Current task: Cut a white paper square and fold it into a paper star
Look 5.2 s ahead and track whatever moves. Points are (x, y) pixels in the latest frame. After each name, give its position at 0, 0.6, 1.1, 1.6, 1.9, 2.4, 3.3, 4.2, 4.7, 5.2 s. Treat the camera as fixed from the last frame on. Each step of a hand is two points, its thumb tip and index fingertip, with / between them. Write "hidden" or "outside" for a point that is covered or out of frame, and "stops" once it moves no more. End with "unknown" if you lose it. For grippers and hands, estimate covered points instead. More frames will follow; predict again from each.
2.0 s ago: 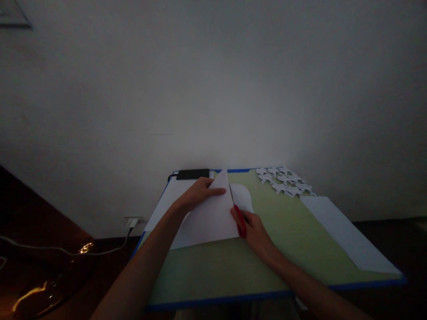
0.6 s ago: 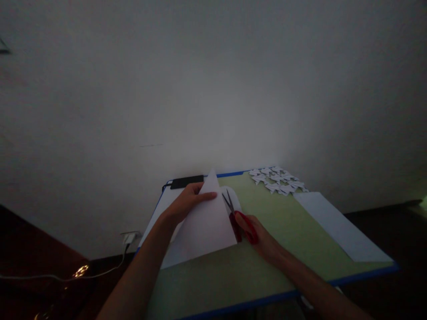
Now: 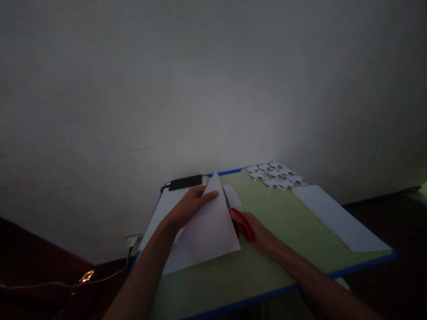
red-handled scissors: (236, 216) (235, 215) (240, 224) (277, 214) (281, 227) (263, 210) (268, 217) (231, 216) (230, 209) (231, 208)
white paper strip: (233, 197) (230, 187) (226, 203) (235, 218) (235, 219) (235, 218) (235, 220) (233, 202) (226, 195) (226, 196)
left hand: (220, 193)/(221, 195) (221, 193)/(222, 189) (215, 191)/(215, 188) (216, 192)/(215, 190) (217, 193)/(217, 191) (218, 194)/(217, 193) (217, 194)/(213, 191) (220, 197)/(213, 192) (213, 193)/(209, 189) (219, 196)/(216, 190)
right hand: (232, 212)/(229, 228) (229, 211)/(224, 227) (235, 221)/(241, 243) (272, 217)/(283, 226) (277, 227)/(283, 229) (256, 216)/(261, 220) (264, 219)/(260, 203) (229, 210)/(226, 220) (223, 209)/(221, 214) (223, 206)/(214, 207)

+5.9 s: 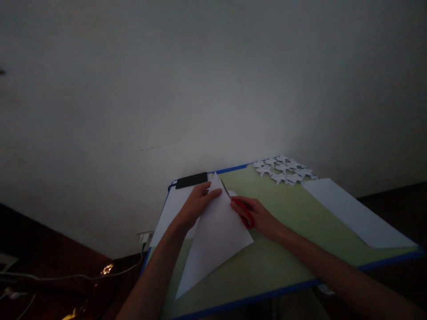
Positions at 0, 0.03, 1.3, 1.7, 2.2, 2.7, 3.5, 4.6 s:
right hand: (228, 204)/(223, 206) (228, 204)/(223, 206) (230, 203)/(225, 208) (228, 204)/(225, 208) (228, 206)/(229, 213) (229, 203)/(227, 206) (230, 204)/(226, 197) (229, 204)/(225, 204)

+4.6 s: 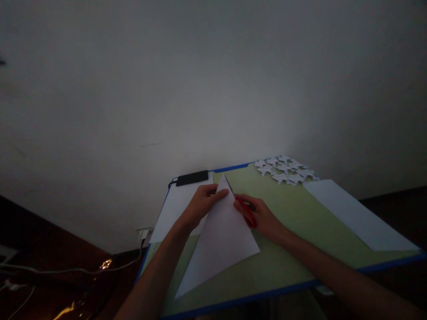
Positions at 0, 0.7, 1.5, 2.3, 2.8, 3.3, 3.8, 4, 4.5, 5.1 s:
left hand: (231, 192)/(231, 195) (230, 185)/(225, 192) (233, 187)/(225, 192) (230, 184)/(226, 193) stops
right hand: (232, 203)/(227, 203) (231, 205)/(228, 205) (230, 207)/(233, 212) (230, 208)/(232, 212) (230, 208)/(232, 212) (230, 208)/(233, 215) (231, 207)/(233, 212) (231, 208)/(232, 214) (233, 208)/(229, 206) (231, 206)/(230, 205)

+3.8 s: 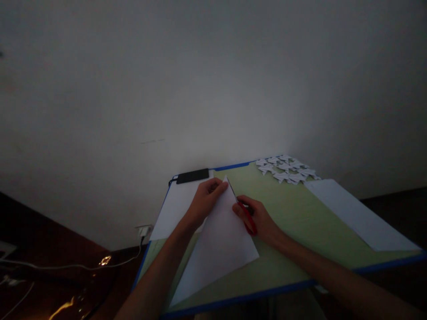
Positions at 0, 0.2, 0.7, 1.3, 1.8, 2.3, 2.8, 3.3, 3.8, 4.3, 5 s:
red-handled scissors: (242, 207) (242, 208) (241, 205) (241, 205) (242, 206) (242, 202) (245, 195) (245, 194) (243, 199) stops
diagonally folded white paper square: (219, 246) (220, 247) (220, 245) (220, 246) (220, 246) (221, 248) (227, 242) (227, 243) (226, 253) (217, 254) (217, 255)
right hand: (230, 206)/(233, 211) (230, 207)/(231, 213) (232, 207)/(228, 205) (230, 205)/(229, 204) (231, 204)/(235, 213) (232, 202)/(232, 205) (236, 197)/(234, 186) (238, 199)/(234, 191) (237, 201)/(234, 204) (238, 200)/(236, 205) (236, 200)/(237, 206)

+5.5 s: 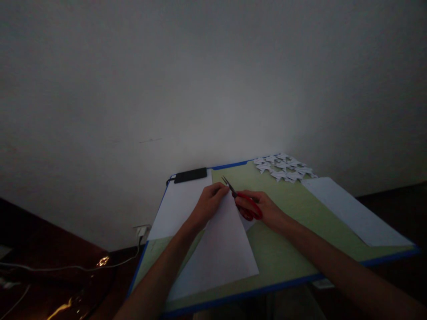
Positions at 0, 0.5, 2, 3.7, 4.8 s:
red-handled scissors: (241, 199) (243, 195) (255, 184) (261, 192) (261, 192)
diagonally folded white paper square: (218, 252) (216, 249) (205, 236) (197, 225) (199, 222)
white paper strip: (248, 224) (244, 218) (244, 218) (226, 219) (348, 198)
left hand: (230, 188)/(229, 197) (229, 186)/(227, 195) (212, 178)/(212, 184) (198, 184)/(198, 186) (199, 179)/(200, 180)
right hand: (235, 199)/(236, 206) (237, 194)/(234, 193) (252, 185)/(253, 179) (219, 210)/(228, 192) (327, 189)/(326, 177)

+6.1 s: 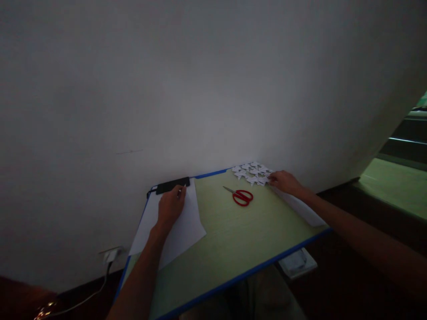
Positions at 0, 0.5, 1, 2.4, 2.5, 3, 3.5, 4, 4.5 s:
red-handled scissors: (239, 196) (239, 196) (227, 191) (224, 173) stops
diagonally folded white paper square: (185, 228) (185, 230) (185, 231) (209, 190) (210, 190) (207, 185) (208, 184) (209, 187) (204, 188)
left hand: (184, 189)/(185, 190) (185, 189)/(185, 191) (187, 190)/(187, 192) (205, 194)/(195, 185) (212, 204)/(200, 183) (210, 208)/(196, 178) (211, 206)/(196, 179) (198, 186)/(199, 186) (193, 186)/(191, 185)
right hand: (269, 182)/(269, 181) (261, 178)/(261, 177) (227, 196)/(225, 193) (215, 181)/(214, 184) (216, 180)/(215, 182) (215, 181)/(217, 181) (217, 178)/(219, 182) (219, 175)/(222, 180) (224, 185)/(220, 177)

